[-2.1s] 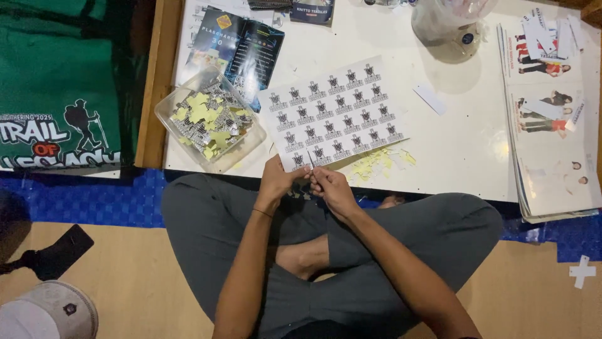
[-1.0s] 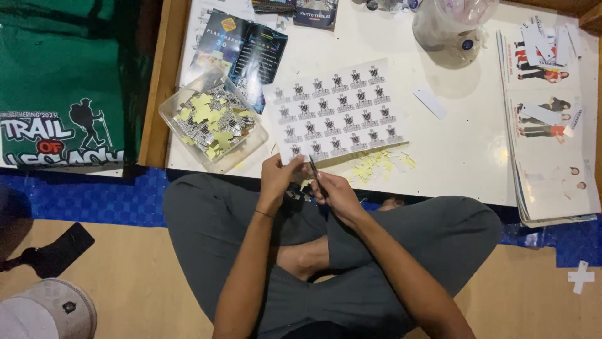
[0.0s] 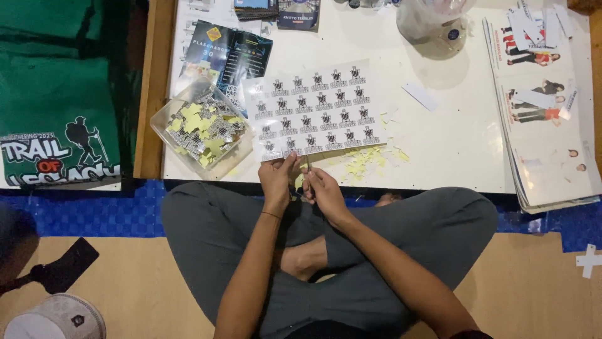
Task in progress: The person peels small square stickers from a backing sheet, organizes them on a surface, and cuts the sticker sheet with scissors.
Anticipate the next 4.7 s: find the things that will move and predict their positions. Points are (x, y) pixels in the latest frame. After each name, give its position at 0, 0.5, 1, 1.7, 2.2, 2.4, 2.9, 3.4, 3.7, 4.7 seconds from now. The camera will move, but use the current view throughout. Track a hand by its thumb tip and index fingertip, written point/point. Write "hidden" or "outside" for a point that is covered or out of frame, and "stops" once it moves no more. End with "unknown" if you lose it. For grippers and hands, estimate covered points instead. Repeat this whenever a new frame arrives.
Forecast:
small dark scissors: (309, 168) (309, 165) (308, 165) (311, 162) (314, 162) (314, 162) (310, 168) (318, 163) (317, 161) (317, 157)
left hand: (292, 155)/(286, 157) (296, 157)/(289, 158) (297, 157)/(292, 161) (305, 159)/(300, 170) (306, 167)/(291, 158) (306, 166)/(292, 157) (296, 154)/(288, 156) (306, 149)/(279, 143) stops
right hand: (311, 173)/(301, 172) (312, 166)/(304, 163) (313, 170)/(300, 174) (314, 166)/(306, 179) (317, 164)/(306, 170) (316, 162)/(306, 169) (314, 169)/(305, 172) (321, 165)/(312, 163) stops

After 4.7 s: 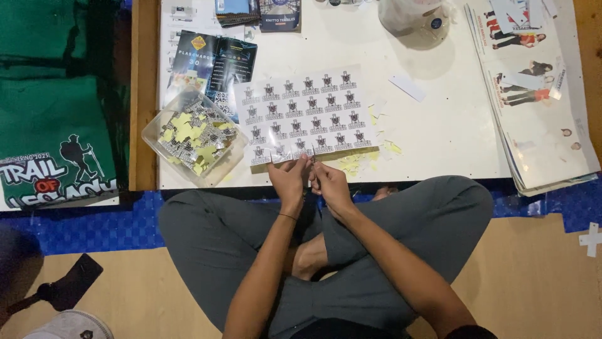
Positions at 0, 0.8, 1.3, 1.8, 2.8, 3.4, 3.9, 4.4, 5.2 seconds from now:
small dark scissors: (314, 161) (317, 159) (318, 159) (317, 159) (327, 170) (337, 165) (334, 160) (336, 156) (339, 153)
left hand: (305, 155)/(276, 154) (306, 163)/(300, 164) (308, 166)/(304, 165) (310, 164)/(308, 168) (293, 147)/(285, 148) (326, 149)/(294, 146) (326, 151)/(298, 149) (327, 151)/(300, 151) (329, 161)/(316, 155)
right hand: (318, 166)/(307, 169) (319, 161)/(311, 174) (320, 160)/(311, 170) (320, 161)/(311, 170) (329, 175)/(323, 176) (341, 164)/(333, 163) (338, 162)/(331, 161) (340, 161)/(332, 174) (342, 155)/(335, 169)

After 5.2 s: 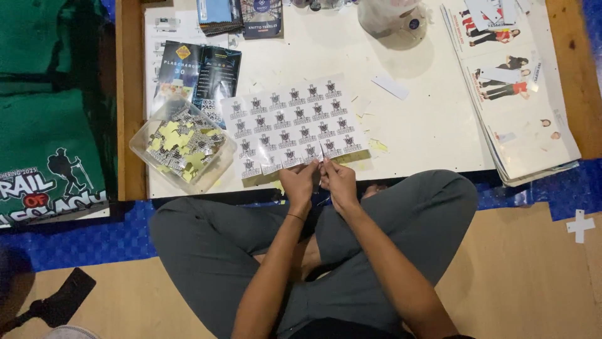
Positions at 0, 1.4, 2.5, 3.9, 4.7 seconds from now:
white printed sticker sheet: (293, 126) (285, 112) (286, 109) (288, 117) (292, 119)
small dark scissors: (324, 156) (338, 153) (331, 153) (333, 150) (339, 148)
left hand: (316, 165)/(303, 160) (324, 139)/(285, 143) (314, 138)/(287, 145) (322, 148)/(284, 149) (328, 155)/(299, 149)
right hand: (327, 157)/(321, 172) (345, 161)/(333, 162) (335, 155)/(326, 160) (335, 152)/(329, 166) (341, 149)/(335, 158)

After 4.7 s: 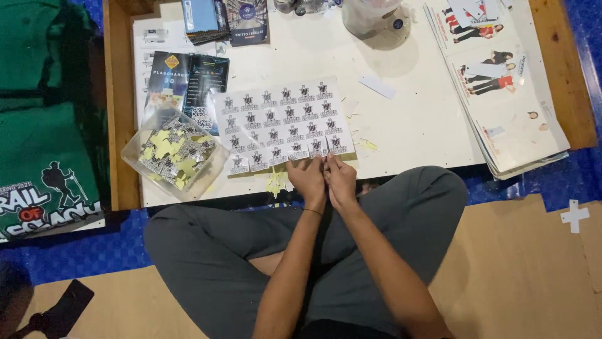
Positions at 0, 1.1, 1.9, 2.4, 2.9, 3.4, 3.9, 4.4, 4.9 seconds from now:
white printed sticker sheet: (282, 126) (306, 102) (290, 117) (221, 108) (179, 116) (192, 111) (188, 114) (188, 115) (198, 115)
small dark scissors: (328, 153) (339, 146) (348, 75) (312, 148) (278, 166) (272, 165) stops
left hand: (319, 159)/(291, 155) (325, 158)/(315, 141) (281, 186)/(278, 170) (273, 169)/(266, 171) (253, 166)/(244, 163) (260, 167)/(252, 163) (259, 165)/(254, 163) (265, 167)/(260, 164) (269, 169)/(265, 168)
right hand: (330, 153)/(325, 162) (338, 124)/(339, 137) (331, 87)/(333, 81) (316, 147)/(309, 142) (283, 168)/(273, 170) (278, 167)/(268, 176) (276, 166)/(273, 183) (279, 166)/(270, 176) (278, 162)/(279, 183)

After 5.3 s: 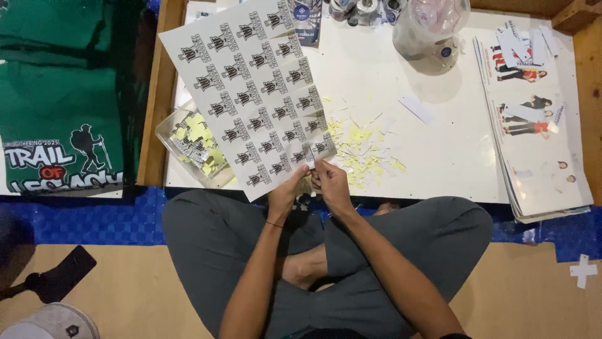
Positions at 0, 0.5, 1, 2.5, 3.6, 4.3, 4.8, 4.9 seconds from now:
white printed sticker sheet: (250, 100) (254, 100) (258, 100) (257, 98) (268, 95) (277, 98) stops
small dark scissors: (313, 159) (315, 159) (316, 160) (318, 153) (322, 148) (326, 146) stops
left hand: (306, 169)/(301, 164) (309, 172)/(303, 166) (310, 170)/(301, 165) (312, 169)/(304, 163) (320, 175)/(314, 170) (323, 178)/(317, 173) stops
right hand: (317, 160)/(316, 179) (319, 159)/(315, 180) (322, 159)/(319, 179) (322, 155)/(311, 162) (326, 152)/(314, 160) (328, 148)/(320, 160) stops

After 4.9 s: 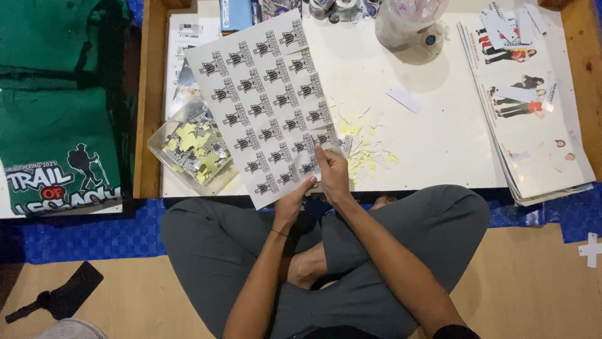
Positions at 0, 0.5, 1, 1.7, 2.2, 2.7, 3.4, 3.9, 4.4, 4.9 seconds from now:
white printed sticker sheet: (263, 107) (266, 108) (268, 110) (266, 111) (267, 109) (277, 112) (278, 113) (283, 113) stops
small dark scissors: (315, 146) (313, 145) (318, 143) (318, 143) (319, 144) (324, 141) (325, 145) (332, 147) stops
left hand: (316, 179)/(312, 176) (315, 180)/(308, 175) (320, 182)/(315, 177) (319, 181)/(314, 178) (318, 182)/(311, 176) (326, 184)/(319, 181) (323, 192)/(317, 184) (327, 193)/(320, 182) stops
right hand: (318, 147)/(315, 164) (308, 146)/(310, 163) (317, 143)/(323, 170) (316, 144)/(323, 174) (319, 140)/(314, 155) (324, 139)/(314, 145) (322, 136)/(318, 148) (319, 127)/(331, 155) (327, 127)/(326, 141) (326, 132)/(325, 133)

